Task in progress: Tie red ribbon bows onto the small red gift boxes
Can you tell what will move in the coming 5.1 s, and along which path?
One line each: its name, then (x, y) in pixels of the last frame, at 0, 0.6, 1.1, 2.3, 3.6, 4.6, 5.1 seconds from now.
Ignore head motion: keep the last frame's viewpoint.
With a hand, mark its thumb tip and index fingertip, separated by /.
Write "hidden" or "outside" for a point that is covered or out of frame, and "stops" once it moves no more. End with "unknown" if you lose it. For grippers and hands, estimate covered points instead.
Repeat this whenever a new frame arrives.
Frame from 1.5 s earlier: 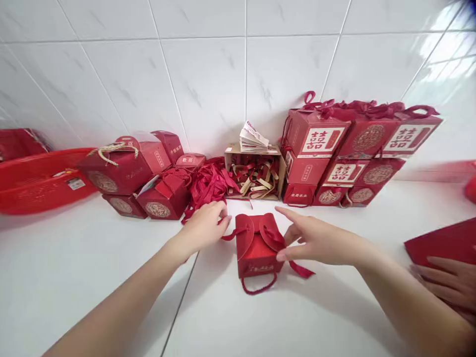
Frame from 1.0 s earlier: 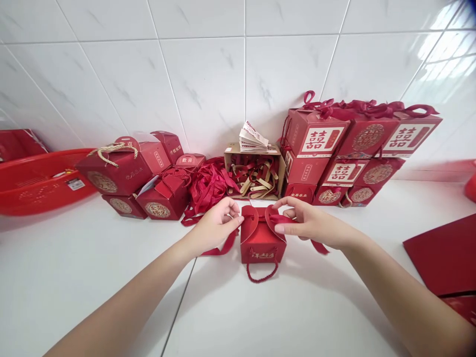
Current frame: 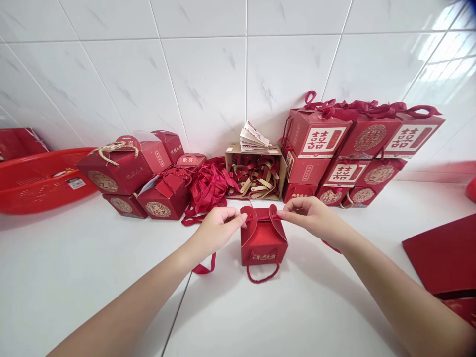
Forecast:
small red gift box with rope handle: (263, 237) (265, 239) (264, 241) (264, 239) (269, 234) (294, 260) (265, 309)
single red satin ribbon: (262, 215) (264, 224) (261, 223) (261, 225) (263, 210) (249, 149) (226, 173)
left hand: (250, 214)/(245, 229) (258, 227)/(247, 233) (244, 225)/(245, 229) (225, 236)/(227, 238) (198, 193)/(195, 208) (216, 81)/(241, 50) (218, 143)/(229, 98)
right hand: (275, 212)/(285, 223) (272, 221)/(285, 228) (271, 223)/(275, 230) (280, 214)/(295, 224) (327, 178)/(328, 195) (346, 171)/(328, 142) (338, 194)/(322, 152)

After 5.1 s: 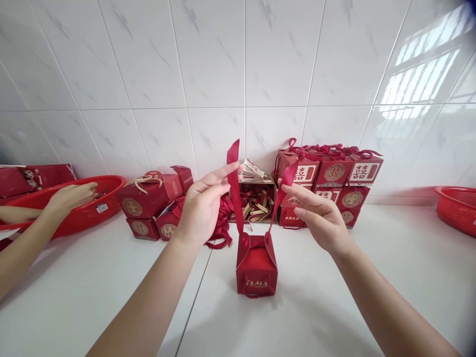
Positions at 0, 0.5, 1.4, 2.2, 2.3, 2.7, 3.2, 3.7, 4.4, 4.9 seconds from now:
small red gift box with rope handle: (257, 267) (254, 278) (260, 282) (261, 280) (261, 280) (256, 280) (256, 281) (259, 277) (258, 273) (256, 269)
single red satin ribbon: (237, 198) (245, 200) (249, 203) (267, 218) (265, 218) (255, 231) (260, 227) (249, 246) (251, 248) (251, 251)
left hand: (233, 184)/(239, 166) (245, 181)/(247, 166) (257, 184)/(254, 178) (263, 219)/(250, 195) (263, 222)/(251, 197) (251, 216)/(250, 208) (253, 221)/(255, 212) (225, 233)/(220, 224) (219, 228)/(214, 223) (187, 244)/(187, 240)
right hand: (294, 209)/(285, 187) (301, 186)/(291, 174) (288, 194)/(285, 186) (261, 228)/(254, 215) (263, 223)/(255, 218) (275, 231)/(259, 236) (275, 232)/(256, 224) (280, 248)/(271, 249) (299, 273)/(308, 291) (313, 268)/(314, 279)

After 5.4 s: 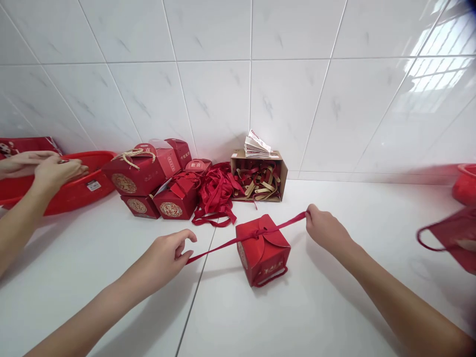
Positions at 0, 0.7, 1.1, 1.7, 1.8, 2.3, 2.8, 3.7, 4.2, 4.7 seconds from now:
small red gift box with rope handle: (263, 251) (264, 245) (264, 241) (263, 243) (263, 243) (262, 244) (263, 246) (259, 258) (264, 260) (263, 274)
single red satin ribbon: (260, 233) (262, 229) (261, 228) (260, 229) (261, 230) (261, 229) (263, 231) (262, 239) (263, 240) (272, 248)
left hand: (190, 252)/(193, 247) (255, 235)/(238, 241) (254, 232)/(240, 234) (254, 234)/(241, 243) (253, 234)/(238, 245) (253, 235)/(232, 238) (237, 243)/(237, 247) (246, 242)/(260, 239) (248, 246)/(264, 232) (254, 253)/(277, 257)
right hand: (314, 220)/(309, 223) (271, 215)/(271, 217) (270, 225)/(266, 212) (268, 228)/(264, 215) (268, 230)/(266, 216) (274, 232)/(275, 213) (295, 233)/(308, 244) (256, 242)/(256, 250) (268, 244)/(273, 251) (278, 261)/(287, 257)

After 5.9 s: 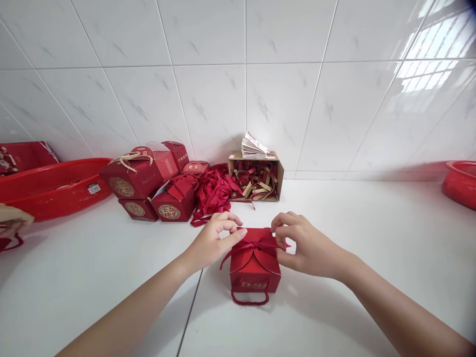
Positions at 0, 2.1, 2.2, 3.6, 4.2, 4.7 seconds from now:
small red gift box with rope handle: (254, 262) (300, 179) stops
single red satin ribbon: (254, 245) (301, 168) stops
right hand: (280, 250)/(288, 255) (313, 191)/(310, 189) (313, 191)/(310, 189) (326, 244)/(333, 229) unknown

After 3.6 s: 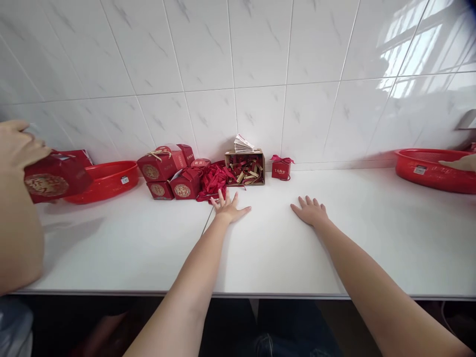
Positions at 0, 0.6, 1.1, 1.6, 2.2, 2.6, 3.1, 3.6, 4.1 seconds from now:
left hand: (252, 207)/(236, 193) (251, 211)/(235, 194) (248, 204)/(234, 195) (244, 191)/(229, 186) (236, 195)/(232, 191) (231, 198)/(231, 190) (232, 197)/(232, 190) (236, 194)/(236, 192) (256, 216)/(257, 206)

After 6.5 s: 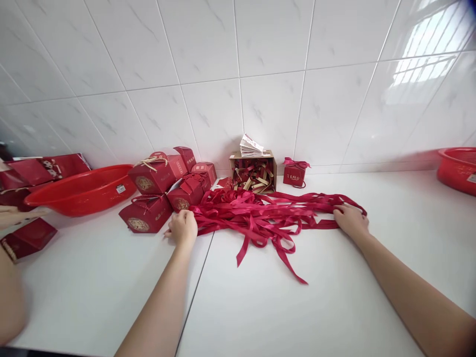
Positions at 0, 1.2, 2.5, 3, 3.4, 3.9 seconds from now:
bunch of red satin ribbons: (264, 213) (254, 214) (287, 209) (262, 216) (272, 208) (245, 229)
left hand: (193, 212)/(198, 211) (272, 252)/(273, 224) (250, 236)/(251, 225) (256, 243)/(259, 225) (230, 216)/(215, 202) (221, 220)/(221, 207)

